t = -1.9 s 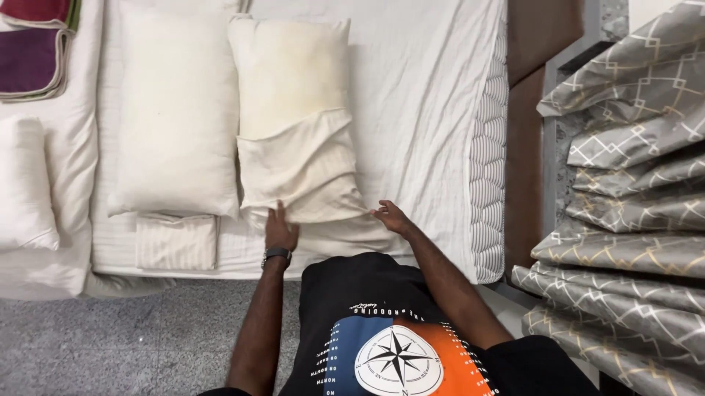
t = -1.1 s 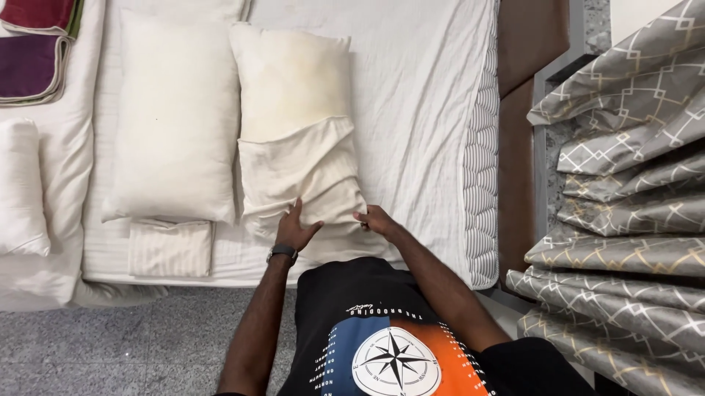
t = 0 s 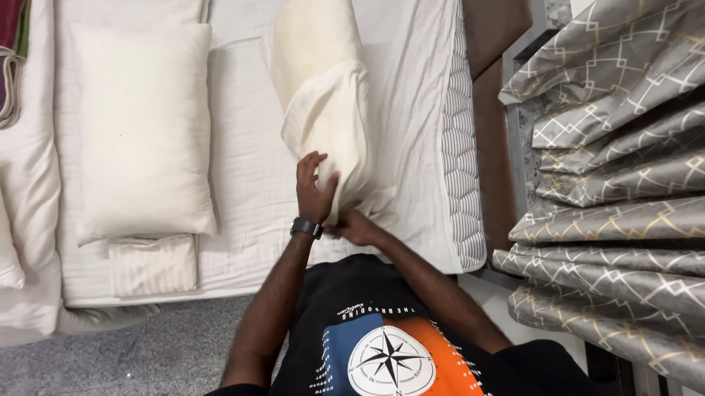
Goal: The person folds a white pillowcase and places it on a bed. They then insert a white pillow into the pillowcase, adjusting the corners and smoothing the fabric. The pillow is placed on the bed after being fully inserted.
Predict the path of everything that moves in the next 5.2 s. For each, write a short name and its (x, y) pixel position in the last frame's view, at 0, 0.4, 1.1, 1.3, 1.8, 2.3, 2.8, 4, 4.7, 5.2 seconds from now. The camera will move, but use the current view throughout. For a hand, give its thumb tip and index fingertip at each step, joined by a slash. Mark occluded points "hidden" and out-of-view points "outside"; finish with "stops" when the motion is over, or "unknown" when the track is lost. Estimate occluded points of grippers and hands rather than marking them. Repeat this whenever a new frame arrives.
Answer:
white pillow: (322, 93) (312, 100) (309, 100) (307, 100) (304, 101) (304, 101) (301, 102) (310, 101) (271, 108) (265, 107)
white pillowcase: (334, 145) (320, 155) (319, 161) (317, 162) (314, 165) (315, 170) (316, 176) (326, 178) (308, 188) (303, 188)
left hand: (337, 179)/(329, 157) (347, 192)/(328, 186) (341, 198)/(326, 212) (339, 200)/(325, 216) (337, 205)/(321, 218) (329, 209)/(318, 217) (344, 237)/(328, 248) (341, 207)/(336, 206) (321, 233)/(316, 232) (317, 229)/(310, 229)
right hand: (325, 225)/(329, 227) (320, 255)/(334, 252) (347, 190)/(352, 188) (342, 174)/(345, 161) (337, 181)/(347, 185) (342, 200)/(347, 196) (337, 196)/(347, 173) (338, 226)/(352, 230) (336, 202)/(332, 193) (321, 201)/(317, 197)

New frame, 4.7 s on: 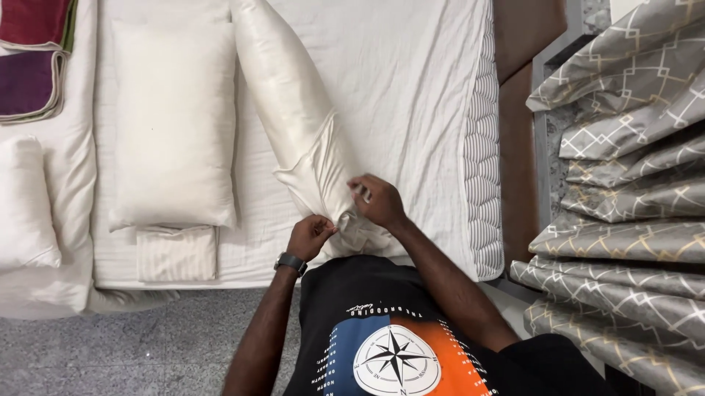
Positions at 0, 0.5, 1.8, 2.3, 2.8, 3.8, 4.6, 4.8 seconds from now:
white pillow: (293, 105) (287, 103) (299, 97) (304, 94) (311, 98) (314, 97) (333, 100) (338, 98)
white pillowcase: (325, 185) (320, 184) (335, 193) (336, 193) (344, 196) (350, 193) (348, 207) (346, 201)
left hand: (336, 230)/(331, 228) (332, 226)/(325, 225) (337, 213)/(332, 212) (329, 197)/(323, 197) (352, 220)/(346, 217) (359, 208)/(349, 205) (377, 228)/(370, 225) (374, 225)/(370, 221)
right hand: (352, 200)/(348, 190) (337, 198)/(333, 194) (360, 209)/(362, 203) (348, 205)/(348, 188) (360, 197)/(365, 170) (367, 196)/(369, 195) (361, 201)/(367, 173) (358, 203)/(365, 182)

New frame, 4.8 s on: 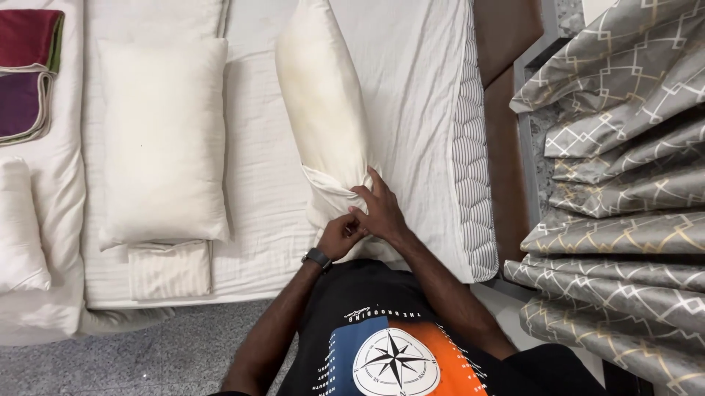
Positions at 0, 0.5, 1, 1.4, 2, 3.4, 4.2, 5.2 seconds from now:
white pillow: (325, 106) (330, 104) (341, 106) (330, 104) (326, 105) (286, 151) (349, 122) (360, 127)
white pillowcase: (337, 207) (351, 219) (355, 220) (352, 219) (353, 220) (330, 203) (359, 190) (366, 208)
left hand: (366, 230)/(362, 226) (345, 210)/(340, 188) (351, 215)/(344, 206) (348, 225)/(332, 206) (356, 225)/(339, 205) (279, 227)/(273, 226) (332, 195)/(306, 180) (346, 222)/(348, 224)
right hand: (349, 209)/(355, 187) (356, 207)/(372, 200) (366, 212)/(375, 188) (377, 223)/(356, 185) (362, 196)/(368, 194) (374, 192)/(376, 193) (379, 205)/(398, 207) (404, 203)/(408, 195)

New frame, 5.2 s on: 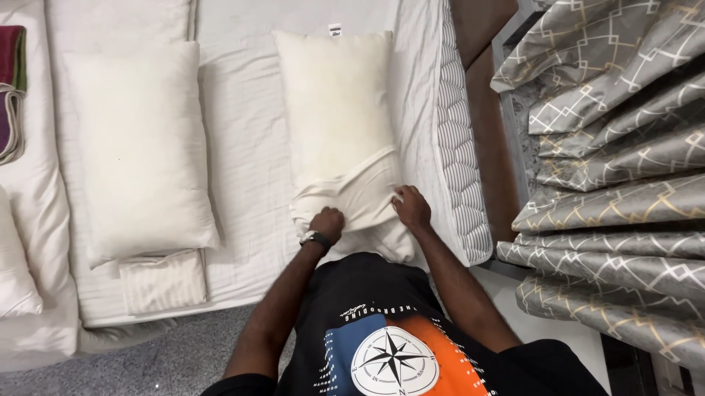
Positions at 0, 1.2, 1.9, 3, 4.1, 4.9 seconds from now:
white pillow: (340, 125) (339, 129) (322, 109) (298, 122) (266, 163) (270, 168)
white pillowcase: (355, 207) (355, 219) (363, 181) (368, 206) (367, 218) (365, 236)
left hand: (336, 223)/(338, 224) (341, 241)/(340, 228) (339, 207)/(315, 177) (340, 204)/(308, 185) (295, 248)/(257, 238) (296, 268)/(272, 253)
right hand: (392, 198)/(396, 190) (398, 209)/(402, 214) (323, 212)/(338, 206) (350, 214)/(349, 207) (343, 242)/(350, 239) (364, 229)/(369, 214)

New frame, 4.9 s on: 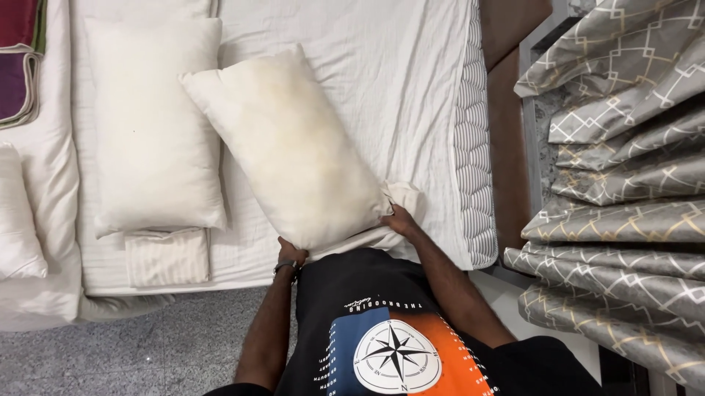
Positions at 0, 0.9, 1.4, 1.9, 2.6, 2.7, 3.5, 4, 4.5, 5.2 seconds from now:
white pillow: (290, 148) (342, 122) (339, 130) (344, 128) (342, 111) (338, 98) (287, 32) stops
white pillowcase: (380, 225) (361, 229) (356, 238) (361, 225) (361, 225) (361, 225) (367, 206) (370, 204) (342, 101) (354, 111)
left hand: (306, 251)/(283, 233) (310, 207)/(301, 196) (312, 244)/(304, 234) (326, 223)/(312, 216) (302, 193)/(309, 194) (292, 174)/(298, 170) (312, 206)/(301, 202) (324, 205)/(311, 200) (323, 150)/(322, 145) (334, 155)/(331, 151)
right hand: (378, 218)/(384, 205) (415, 200)/(408, 206) (408, 202)/(417, 195) (389, 170)/(408, 163) (393, 122)/(391, 124) (400, 91)/(395, 97) (394, 179)/(401, 167) (410, 196)/(416, 197) (413, 133)/(410, 135) (352, 176)/(352, 167)

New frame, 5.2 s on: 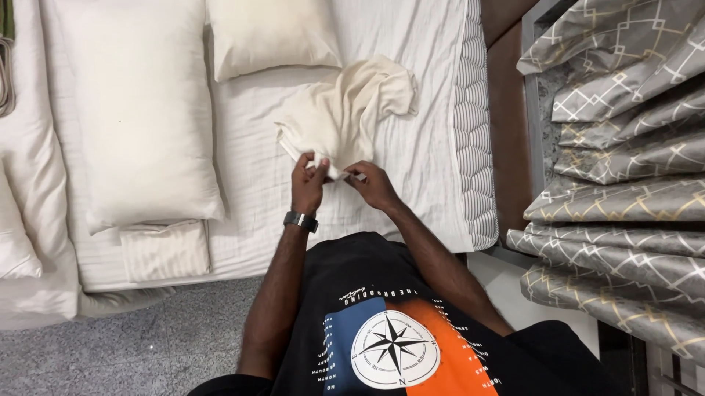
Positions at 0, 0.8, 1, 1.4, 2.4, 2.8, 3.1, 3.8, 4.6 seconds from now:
white pillowcase: (344, 116) (366, 116) (360, 123) (354, 126) (353, 148) (335, 148) (328, 135) (309, 168) (304, 153)
left hand: (325, 160)/(322, 156) (341, 169)/(344, 171) (316, 153)/(323, 162) (299, 143)/(313, 146) (302, 166)/(278, 187) (253, 145)/(249, 173) (260, 142)/(253, 169) (247, 177)/(235, 214) (168, 160)/(159, 176)
right hand: (346, 180)/(345, 170) (350, 159)/(339, 167) (361, 156)/(356, 155) (347, 174)/(353, 149) (344, 168)/(342, 155) (365, 153)/(362, 142) (351, 154)/(351, 141) (338, 162)/(339, 153) (398, 170)/(404, 162)

